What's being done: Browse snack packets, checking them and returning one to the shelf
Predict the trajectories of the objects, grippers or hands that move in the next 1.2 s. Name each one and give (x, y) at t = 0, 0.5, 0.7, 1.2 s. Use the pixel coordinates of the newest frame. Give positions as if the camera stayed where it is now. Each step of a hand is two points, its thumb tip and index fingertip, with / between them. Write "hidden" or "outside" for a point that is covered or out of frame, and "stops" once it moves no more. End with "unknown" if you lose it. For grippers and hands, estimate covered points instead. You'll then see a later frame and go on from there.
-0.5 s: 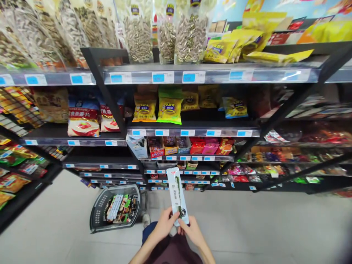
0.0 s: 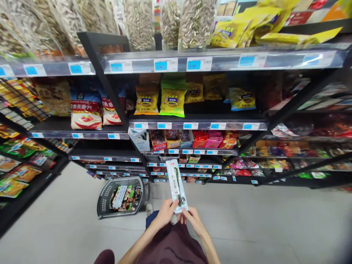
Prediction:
left hand: (179, 199)/(178, 211) (178, 199)/(177, 212) (178, 201)/(178, 212) (180, 207)/(181, 211)

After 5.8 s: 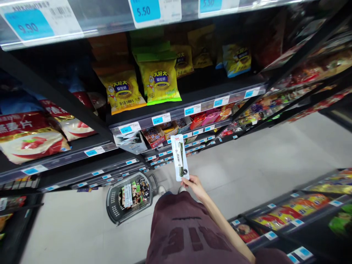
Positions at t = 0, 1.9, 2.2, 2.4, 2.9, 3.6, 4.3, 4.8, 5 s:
long light-blue snack packet: (180, 158) (184, 153) (182, 154) (174, 161) (167, 172) (177, 179) (182, 179) (181, 148) (159, 146)
light-blue display box of snack packets: (131, 142) (131, 142) (131, 142) (131, 142) (131, 142) (131, 142) (130, 150) stops
right hand: (183, 179)/(182, 184) (186, 174)/(185, 179) (185, 176)/(184, 181) (181, 180)/(181, 186) (178, 186)/(177, 180) (182, 179)/(182, 179) (188, 178)/(187, 177) (187, 154)/(186, 147) (164, 151)/(162, 146)

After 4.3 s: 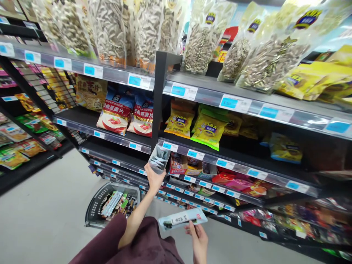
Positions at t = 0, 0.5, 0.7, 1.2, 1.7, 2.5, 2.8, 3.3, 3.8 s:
long light-blue snack packet: (183, 219) (205, 184) (188, 170) (166, 158) (160, 162) hidden hidden hidden hidden
left hand: (164, 169)/(152, 161) (163, 172)/(152, 164) (163, 172)/(152, 164) (162, 172)/(151, 164) (161, 174)/(152, 165) (163, 166)/(154, 157) (162, 169)/(151, 159) (162, 189)/(165, 184) (167, 208)/(169, 201)
right hand: (190, 222)/(189, 222) (208, 192)/(209, 187) (191, 176)/(190, 172) (174, 159)/(168, 155) (166, 161)/(161, 159) (168, 162)/(167, 155) (170, 169)/(174, 160) (164, 190)/(158, 187) unknown

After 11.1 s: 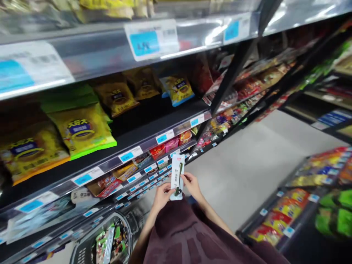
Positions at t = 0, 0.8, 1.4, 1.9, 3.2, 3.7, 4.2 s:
light-blue snack packet: (177, 177) (168, 181) (171, 179) (171, 177) (164, 189) (166, 184) (165, 184)
left hand: (176, 190)/(176, 187) (169, 202)/(169, 198) (172, 202)/(170, 198) (171, 201)/(170, 199) (161, 183)/(158, 177) (169, 204)/(168, 201) (169, 204)/(167, 203)
right hand: (181, 176)/(180, 176) (173, 196)/(173, 195) (175, 198)/(174, 198) (174, 202)/(174, 198) (171, 210)/(173, 210) (172, 206)/(172, 204) (171, 205)/(170, 203)

